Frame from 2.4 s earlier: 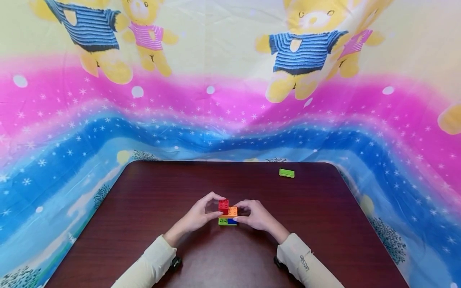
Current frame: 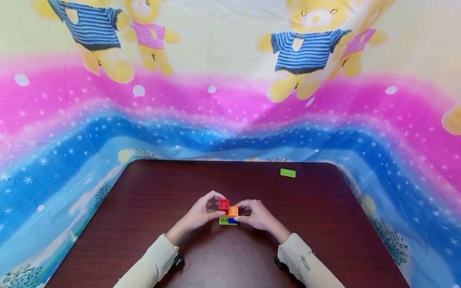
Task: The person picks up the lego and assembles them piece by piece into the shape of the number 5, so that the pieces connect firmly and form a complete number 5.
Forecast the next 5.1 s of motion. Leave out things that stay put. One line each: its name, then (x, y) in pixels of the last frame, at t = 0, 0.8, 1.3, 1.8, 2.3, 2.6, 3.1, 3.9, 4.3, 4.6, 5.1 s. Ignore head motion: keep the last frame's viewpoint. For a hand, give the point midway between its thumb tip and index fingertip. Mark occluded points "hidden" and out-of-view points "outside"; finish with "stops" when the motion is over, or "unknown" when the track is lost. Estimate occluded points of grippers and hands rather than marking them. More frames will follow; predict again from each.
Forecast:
flat lime green lego brick: (288, 173) (288, 173) (288, 173) (288, 173) (288, 173) (288, 173) (286, 175) (279, 178) (272, 176) (267, 179) (258, 185)
right hand: (235, 215) (236, 215) (235, 215) (237, 215) (268, 181) (291, 170) (288, 175) (280, 178) (272, 175) (267, 177) (259, 183)

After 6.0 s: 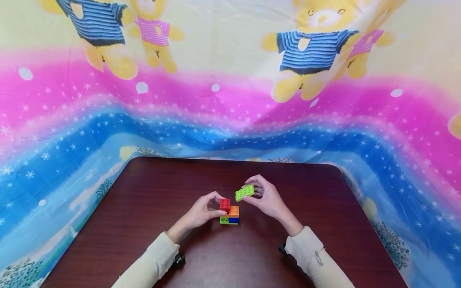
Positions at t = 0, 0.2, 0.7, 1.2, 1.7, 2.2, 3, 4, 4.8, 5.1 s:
flat lime green lego brick: (244, 193) (243, 194) (238, 198) (234, 201) (234, 202) (234, 202) (233, 201) (229, 201) stops
right hand: (247, 192) (244, 196) (240, 200) (236, 202) (234, 202) (234, 203) (233, 202) (228, 203) stops

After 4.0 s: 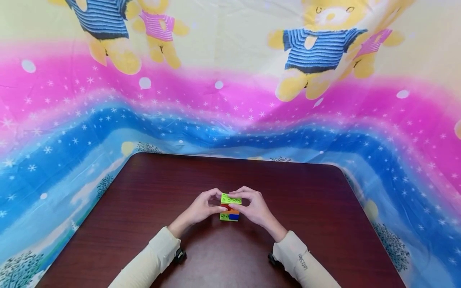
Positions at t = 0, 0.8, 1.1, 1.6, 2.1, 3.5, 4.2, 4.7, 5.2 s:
red square lego brick: (225, 206) (225, 206) (225, 206) (225, 206) (227, 207) (227, 206) (228, 198) stops
flat lime green lego brick: (231, 199) (231, 199) (231, 199) (231, 199) (231, 199) (231, 197) (233, 190) stops
left hand: (228, 206) (228, 206) (228, 206) (228, 206) (228, 206) (229, 204) (231, 193) stops
right hand: (230, 201) (230, 202) (230, 202) (230, 203) (237, 200) (236, 210) (239, 205) (240, 206) (239, 212)

